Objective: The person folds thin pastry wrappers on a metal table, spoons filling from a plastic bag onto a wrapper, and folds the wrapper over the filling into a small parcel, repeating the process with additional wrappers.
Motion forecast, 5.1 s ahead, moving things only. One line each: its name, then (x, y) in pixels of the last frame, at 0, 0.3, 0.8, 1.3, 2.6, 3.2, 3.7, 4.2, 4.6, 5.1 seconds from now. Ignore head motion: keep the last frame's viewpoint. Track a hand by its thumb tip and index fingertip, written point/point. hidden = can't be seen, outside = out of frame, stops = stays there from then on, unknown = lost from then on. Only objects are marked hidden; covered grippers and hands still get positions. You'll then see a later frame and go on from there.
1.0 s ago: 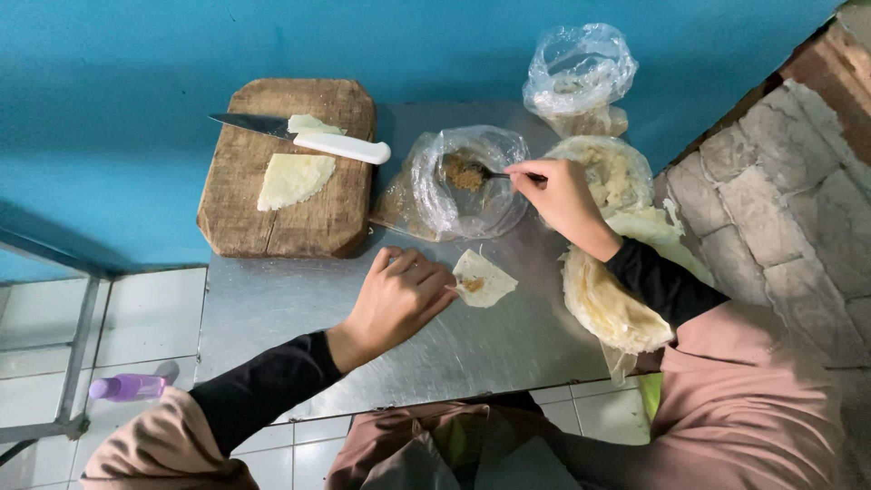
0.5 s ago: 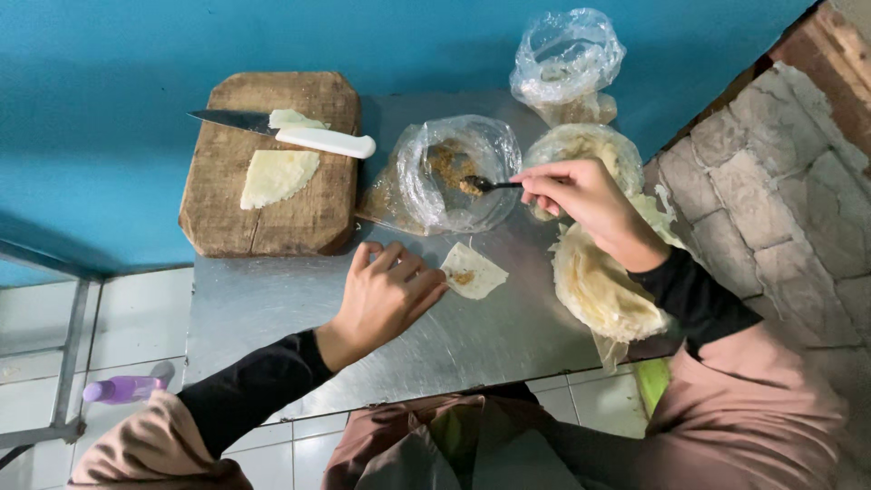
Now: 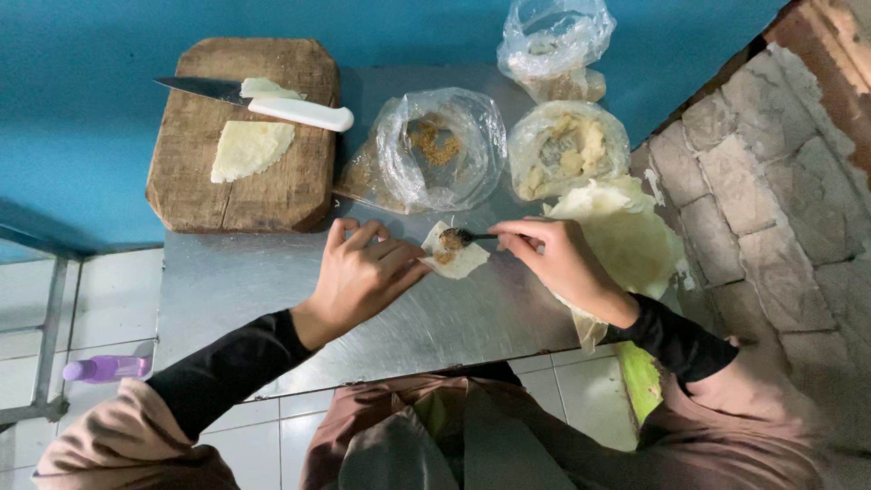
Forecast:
small black spoon: (482, 237) (476, 250) (479, 248) (485, 256) (459, 175) stops
left hand: (425, 269)/(415, 256) (426, 268)/(414, 255) (426, 267)/(414, 260) (427, 269)/(420, 259) (429, 281)/(438, 262) (429, 284)/(440, 260) (424, 282)/(443, 258) (436, 291)/(436, 260) (440, 268)/(432, 255) (436, 271)/(430, 256)
right hand: (507, 241)/(495, 228) (508, 258)/(493, 240) (512, 259)/(502, 242) (514, 258)/(501, 245) (484, 254)/(489, 245) (465, 263)/(456, 252) (469, 268)/(453, 252) (488, 282)/(468, 266) (464, 253)/(467, 242) (468, 266)/(465, 252)

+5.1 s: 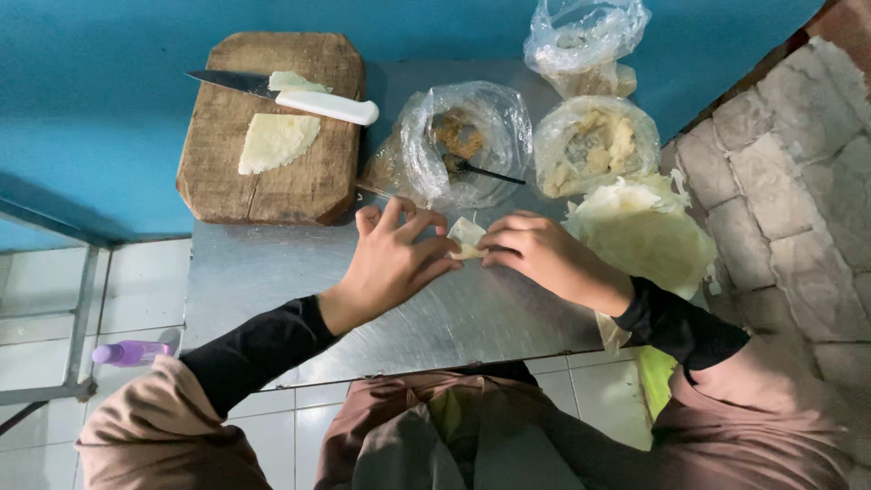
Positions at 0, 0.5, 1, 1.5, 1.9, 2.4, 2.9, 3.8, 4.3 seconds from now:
small thin pastry wrapper: (467, 241) (466, 234) (463, 233) (464, 231) (466, 230) (459, 228) (465, 223) (466, 216) (460, 208)
left hand: (457, 267)/(450, 252) (452, 251)/(443, 245) (445, 247)/(445, 241) (452, 244)/(437, 240) (450, 236)/(442, 226) (454, 239)/(445, 222) (453, 233)/(451, 219) (451, 223)/(450, 211) (440, 217)/(442, 193)
right hand: (489, 263)/(486, 248) (482, 242)/(480, 233) (482, 246)/(479, 234) (481, 235)/(483, 229) (478, 228)/(473, 219) (470, 234)/(468, 221) (471, 224)/(468, 213) (477, 223)/(466, 210) (489, 218)/(466, 205)

